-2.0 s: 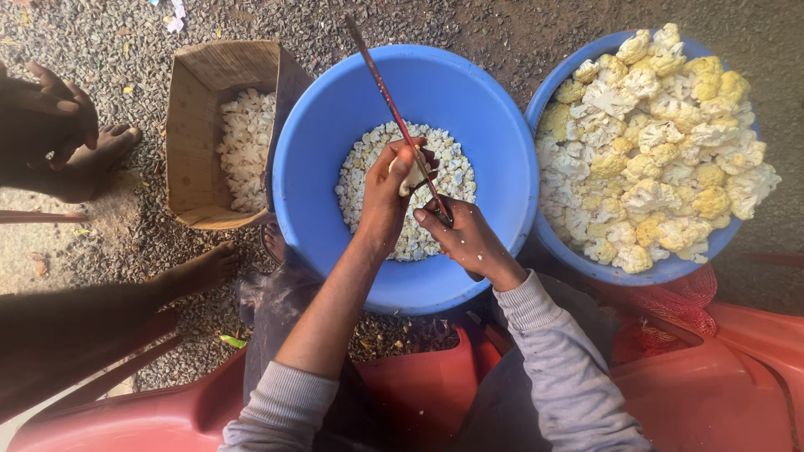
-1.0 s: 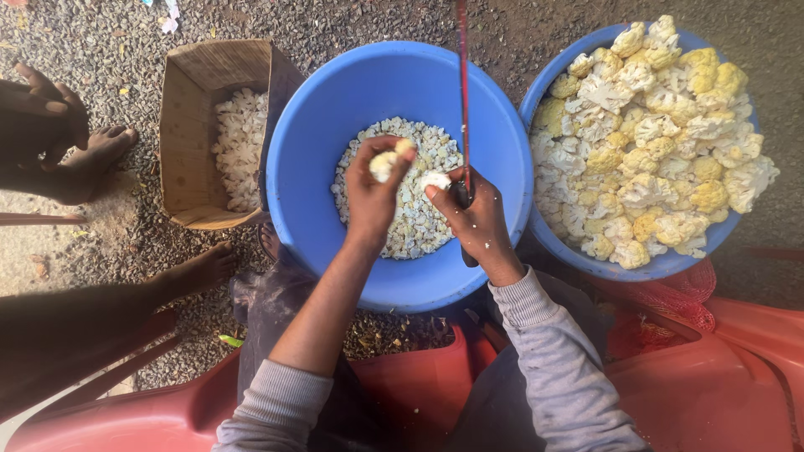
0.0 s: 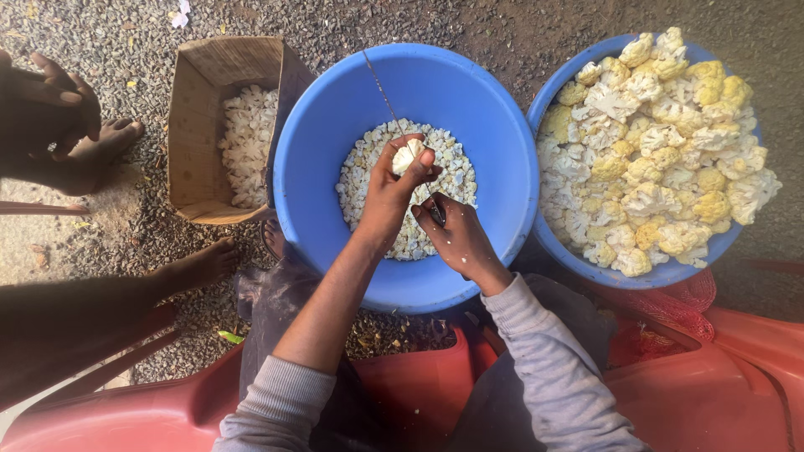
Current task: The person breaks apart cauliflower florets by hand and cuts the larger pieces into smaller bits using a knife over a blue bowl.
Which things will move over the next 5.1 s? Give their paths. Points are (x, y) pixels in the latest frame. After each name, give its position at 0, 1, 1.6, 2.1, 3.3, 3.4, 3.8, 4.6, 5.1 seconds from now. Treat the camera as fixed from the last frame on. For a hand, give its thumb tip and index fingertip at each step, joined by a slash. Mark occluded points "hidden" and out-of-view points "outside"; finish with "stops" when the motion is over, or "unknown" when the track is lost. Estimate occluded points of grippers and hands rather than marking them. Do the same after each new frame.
long red and black knife: (403, 141) (400, 152) (385, 165) (452, 129) (429, 136) (440, 140) (436, 132) (435, 148) (419, 146)
yellowish cauliflower floret: (407, 158) (396, 166) (393, 170) (139, 159) hidden hidden hidden hidden hidden
left hand: (426, 157)/(422, 141) (370, 136)/(412, 143) (369, 139)/(406, 138) (158, 134)/(149, 155) (339, 104)/(378, 112) (325, 107)/(342, 112) (349, 191)/(342, 176) (337, 194)/(338, 191) (346, 210)/(342, 200)
right hand: (417, 209)/(428, 220) (406, 224)/(415, 235) (389, 249)/(408, 261) (430, 200)/(431, 215) (417, 205)/(422, 210) (421, 200)/(426, 207) (423, 202)/(424, 213) (422, 207)/(423, 219) (411, 208)/(415, 220)

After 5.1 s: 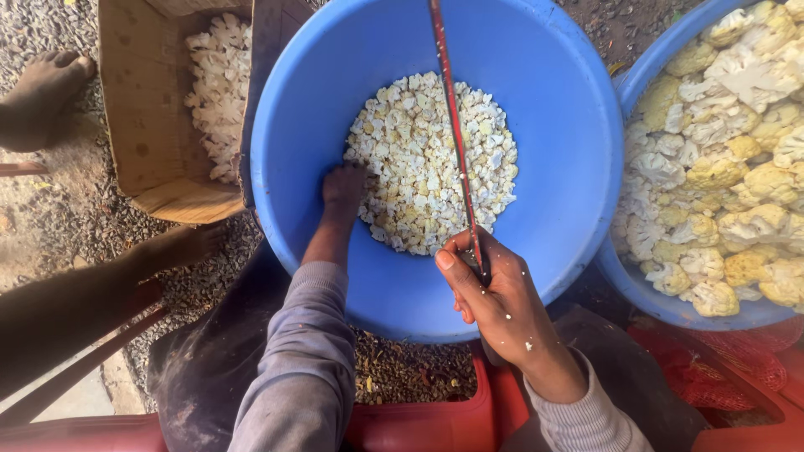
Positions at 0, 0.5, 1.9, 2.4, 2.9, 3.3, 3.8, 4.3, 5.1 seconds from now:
long red and black knife: (461, 157) (496, 168) (437, 134) (429, 159) (780, 163) outside (751, 180) (381, 145) (550, 96)
white cauliflower floret: hidden hidden hidden hidden hidden hidden (484, 165) (378, 200) (445, 209)
left hand: (360, 184)/(357, 171) (345, 179)/(347, 173) (353, 179)/(352, 180) (282, 110)/(233, 107) (572, 199)/(600, 170) (632, 171)/(713, 126) (478, 184)/(489, 145) (322, 171)/(399, 153) (445, 186)/(468, 180)
right hand: (443, 256)/(446, 267) (463, 251)/(464, 258) (434, 242)/(439, 252) (428, 246)/(435, 251) (656, 228)/(677, 173) (795, 201)/(789, 136) (662, 214)/(745, 147) (429, 276)/(423, 248) (468, 248)/(475, 227)

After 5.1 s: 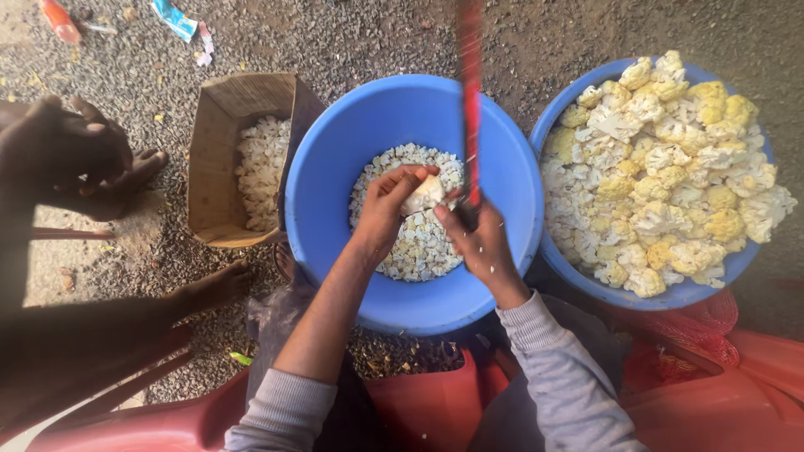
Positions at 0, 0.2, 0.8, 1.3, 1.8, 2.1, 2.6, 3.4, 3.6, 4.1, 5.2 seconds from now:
long red and black knife: (471, 126) (491, 132) (445, 138) (411, 146) (487, 139) (450, 136) (414, 141) (450, 138) (393, 155) (403, 147) (500, 136)
white cauliflower floret: (425, 193) (442, 201) (427, 177) (420, 185) (451, 182) (430, 176) (428, 187) (409, 184) (405, 192) (414, 189) (451, 196)
left hand: (423, 177)/(436, 177) (438, 194)/(451, 185) (430, 184)/(432, 164) (439, 187)/(436, 176) (444, 188)/(451, 171) (433, 183)/(433, 163) (440, 187)/(439, 175) (394, 174)/(408, 162) (385, 162)/(408, 168) (414, 173)/(420, 163) (438, 194)/(443, 166)
right hand: (439, 213)/(444, 206) (460, 198)/(454, 195) (450, 211)/(454, 213) (431, 222)/(445, 224) (455, 193)/(452, 200) (443, 206)/(450, 207) (425, 222)/(435, 223) (442, 214)/(437, 211) (427, 229)/(434, 228) (414, 236)/(415, 234) (448, 204)/(469, 190)

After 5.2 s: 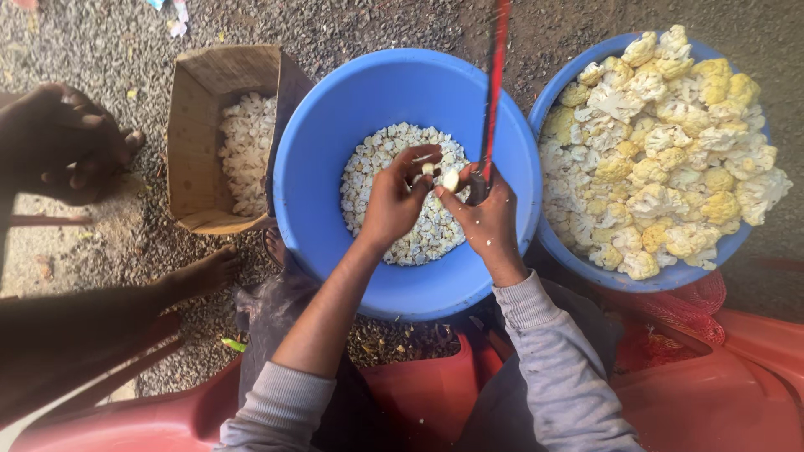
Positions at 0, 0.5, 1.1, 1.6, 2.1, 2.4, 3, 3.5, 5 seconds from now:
long red and black knife: (491, 113) (481, 95) (597, 109) (612, 120) (350, 140) (365, 139) (423, 115) (381, 116) (398, 116)
white cauliflower floret: (441, 177) (259, 150) hidden hidden hidden hidden hidden hidden hidden
white cauliflower floret: hidden hidden hidden (479, 173) (366, 164) (368, 159) (272, 117) (380, 154) (397, 153)
left hand: (427, 175)/(433, 145) (229, 152)/(260, 149) (546, 201)/(541, 197) (476, 183)/(468, 173) (344, 149)/(374, 140) (375, 150)/(388, 149) (240, 122)/(278, 104) (362, 134)/(370, 134) (413, 156)/(416, 141)
right hand: (437, 185)/(459, 170) (451, 171)/(458, 159) (541, 156)/(540, 143) (562, 151)/(548, 144) (391, 225)/(394, 224) (392, 227)/(402, 226) (400, 205)/(397, 206) (397, 204)/(408, 210) (409, 204)/(419, 205)

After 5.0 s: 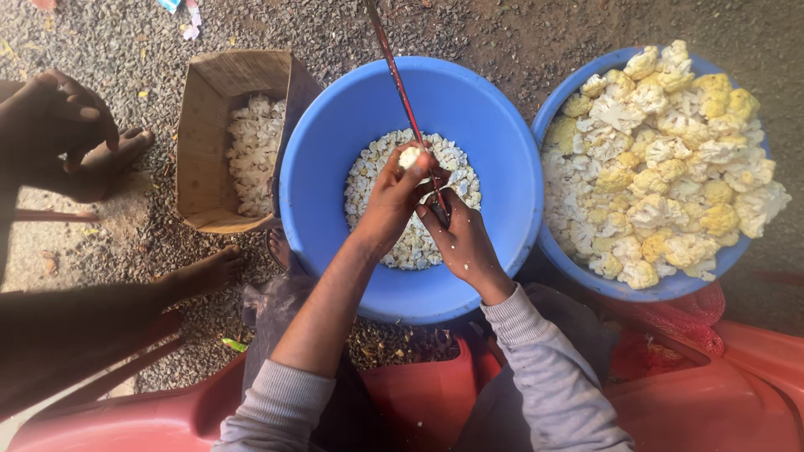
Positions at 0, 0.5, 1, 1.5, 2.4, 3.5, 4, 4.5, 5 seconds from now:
long red and black knife: (412, 122) (432, 135) (589, 117) (652, 122) (344, 146) (416, 138) (477, 125) (613, 126) (651, 128)
small cauliflower floret: hidden hidden hidden hidden (356, 166) (320, 152) hidden hidden hidden
left hand: (427, 162)/(429, 147) (423, 166)/(423, 144) (554, 212)/(551, 187) (565, 188)/(560, 171) (324, 151)/(364, 154) (315, 142)/(322, 131) (415, 173)/(422, 167) (593, 191)/(577, 168) (558, 193)/(554, 180)
right hand: (421, 209)/(430, 210) (421, 212)/(426, 224) (539, 159)/(529, 162) (602, 155)/(587, 157) (382, 235)/(394, 240) (406, 214)/(407, 219) (458, 196)/(456, 203) (569, 171)/(553, 170) (585, 171)/(577, 167)

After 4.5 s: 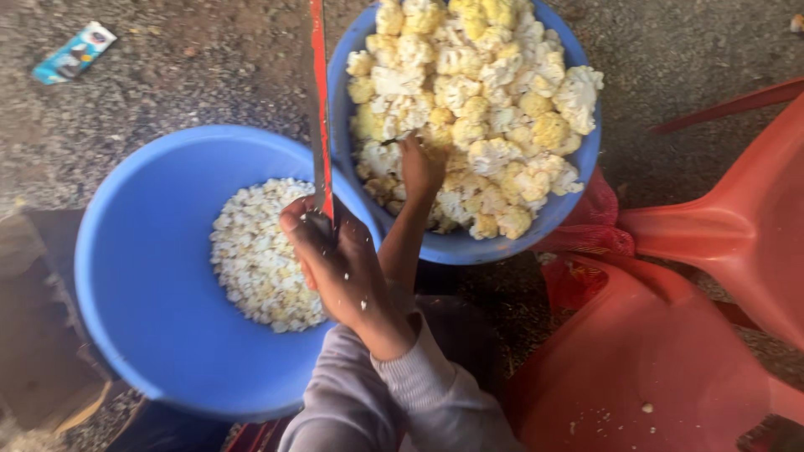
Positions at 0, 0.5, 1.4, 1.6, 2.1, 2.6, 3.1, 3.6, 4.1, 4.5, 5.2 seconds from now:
long red and black knife: (320, 138) (360, 120) (198, 227) (174, 242) (154, 260) (238, 189) (173, 259) (167, 247) (207, 226) (172, 252) (204, 224)
large fan-shaped cauliflower floret: hidden (406, 158) (193, 318) (181, 322) (175, 323) (212, 305) (187, 300) (195, 304) (205, 307) (205, 293) (202, 296)
left hand: (445, 148)/(418, 132) (399, 177)/(393, 163) (175, 320)/(193, 280) (142, 310)/(181, 278) (186, 313)/(194, 284) (219, 321)/(223, 284) (198, 297)/(199, 270) (205, 297)/(211, 277) (198, 292)/(210, 268) (198, 286)/(203, 259) (177, 289)/(201, 258)
right hand: (292, 220)/(291, 217) (317, 206)/(318, 198) (213, 314)/(225, 278) (237, 326)/(254, 319) (230, 339)/(252, 332) (242, 280)/(254, 278) (241, 315)/(261, 305) (232, 328)/(252, 326) (218, 306)/(233, 302) (230, 314)/(257, 308) (214, 311)/(228, 293)

